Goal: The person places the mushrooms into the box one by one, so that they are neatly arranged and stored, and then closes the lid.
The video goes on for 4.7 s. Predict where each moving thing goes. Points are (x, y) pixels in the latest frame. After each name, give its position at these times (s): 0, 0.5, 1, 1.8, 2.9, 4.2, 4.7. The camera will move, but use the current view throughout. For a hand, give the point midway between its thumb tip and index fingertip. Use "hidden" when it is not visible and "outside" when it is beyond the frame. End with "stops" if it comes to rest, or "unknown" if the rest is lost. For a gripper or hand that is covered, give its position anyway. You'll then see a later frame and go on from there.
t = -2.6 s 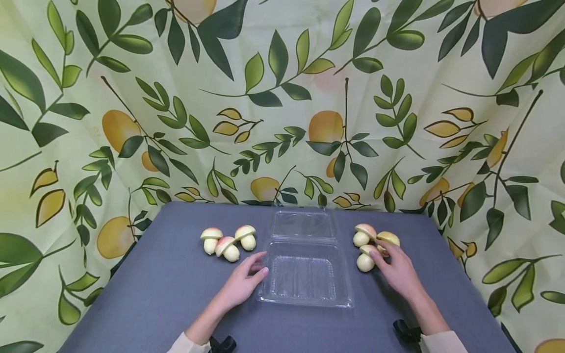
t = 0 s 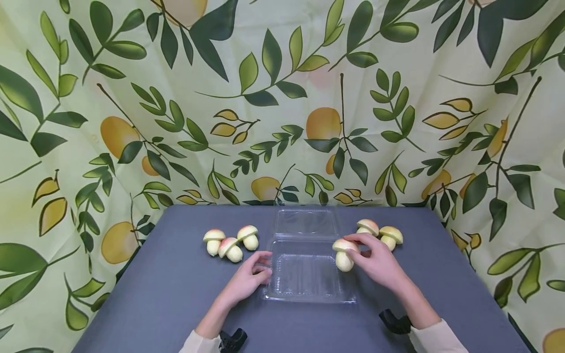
toy mushroom with pink cap: (344, 254) (325, 254) (311, 257) (292, 259) (284, 259) stops
right hand: (348, 246) (328, 245) (312, 250) (293, 253) (289, 254) (349, 236) (375, 231)

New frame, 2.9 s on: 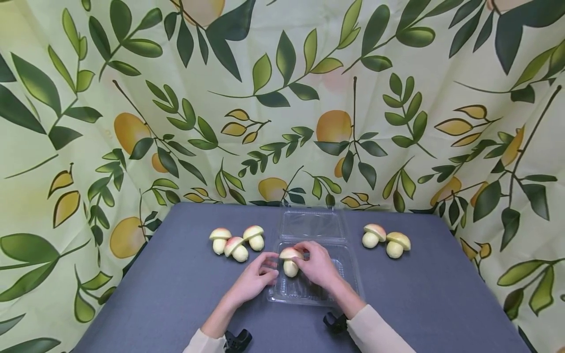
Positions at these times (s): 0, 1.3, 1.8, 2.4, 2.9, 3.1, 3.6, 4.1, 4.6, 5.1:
toy mushroom with yellow cap: (396, 244) (396, 244) (396, 244) (396, 244) (395, 244) (396, 245) (396, 244) (394, 238) (379, 236) (359, 243)
right hand: (296, 256) (357, 240) (384, 236) (403, 230) (405, 233) (404, 235) (405, 236) (404, 228) (388, 227) (366, 233)

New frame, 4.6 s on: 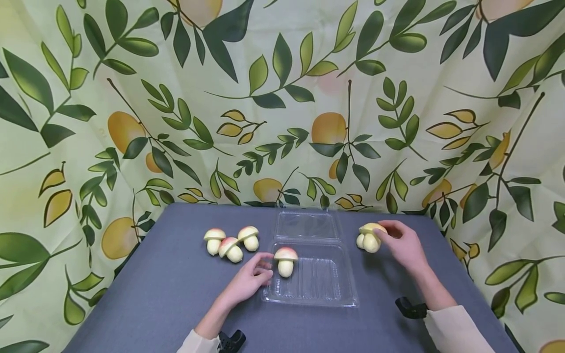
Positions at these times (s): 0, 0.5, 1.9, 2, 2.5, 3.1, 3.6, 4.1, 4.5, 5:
toy mushroom with yellow cap: (373, 236) (353, 243) (318, 256) (317, 257) (312, 261) stops
right hand: (381, 227) (360, 233) (321, 249) (319, 250) (313, 255) (310, 257) (317, 255) (334, 245) (346, 239) (361, 237)

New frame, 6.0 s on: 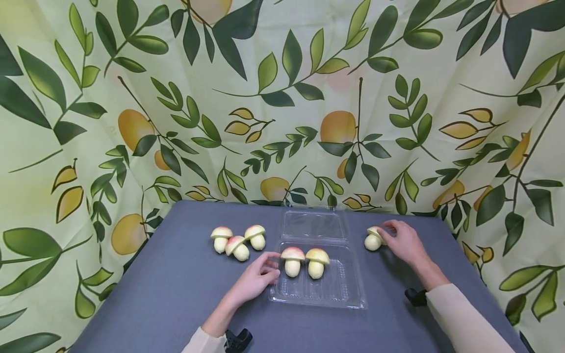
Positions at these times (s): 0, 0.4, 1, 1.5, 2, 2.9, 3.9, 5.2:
toy mushroom with pink cap: (374, 238) (374, 238) (371, 242) (369, 244) (370, 244) (353, 250) (339, 258) (336, 264)
right hand: (385, 229) (382, 231) (378, 234) (375, 236) (376, 235) (356, 244) (341, 252) (346, 254)

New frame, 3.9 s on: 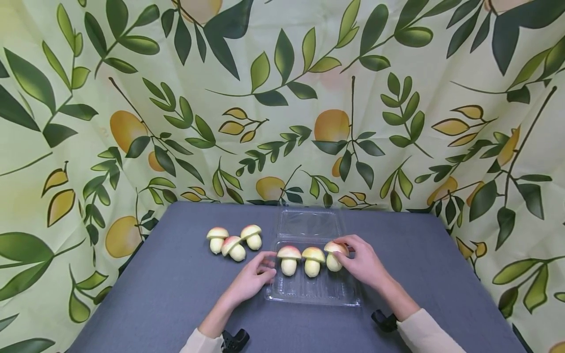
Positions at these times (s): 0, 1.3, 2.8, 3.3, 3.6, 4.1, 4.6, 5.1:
left hand: (278, 264) (278, 265) (279, 265) (276, 261) (270, 258) (256, 251) (240, 242) (236, 242)
right hand: (337, 250) (341, 252) (350, 265) stops

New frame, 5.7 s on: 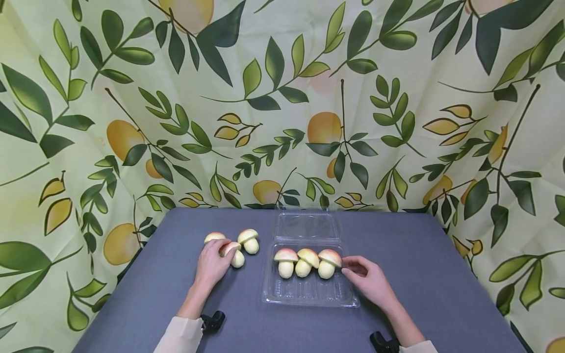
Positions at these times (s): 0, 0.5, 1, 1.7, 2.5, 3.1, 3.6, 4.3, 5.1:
toy mushroom with red-tipped cap: (234, 255) (238, 259) (246, 259) (274, 263) (305, 275) (322, 283) (332, 285) stops
left hand: (234, 247) (242, 252) (251, 252) (281, 257) (311, 269) (331, 277) (341, 280) (341, 282) (330, 277)

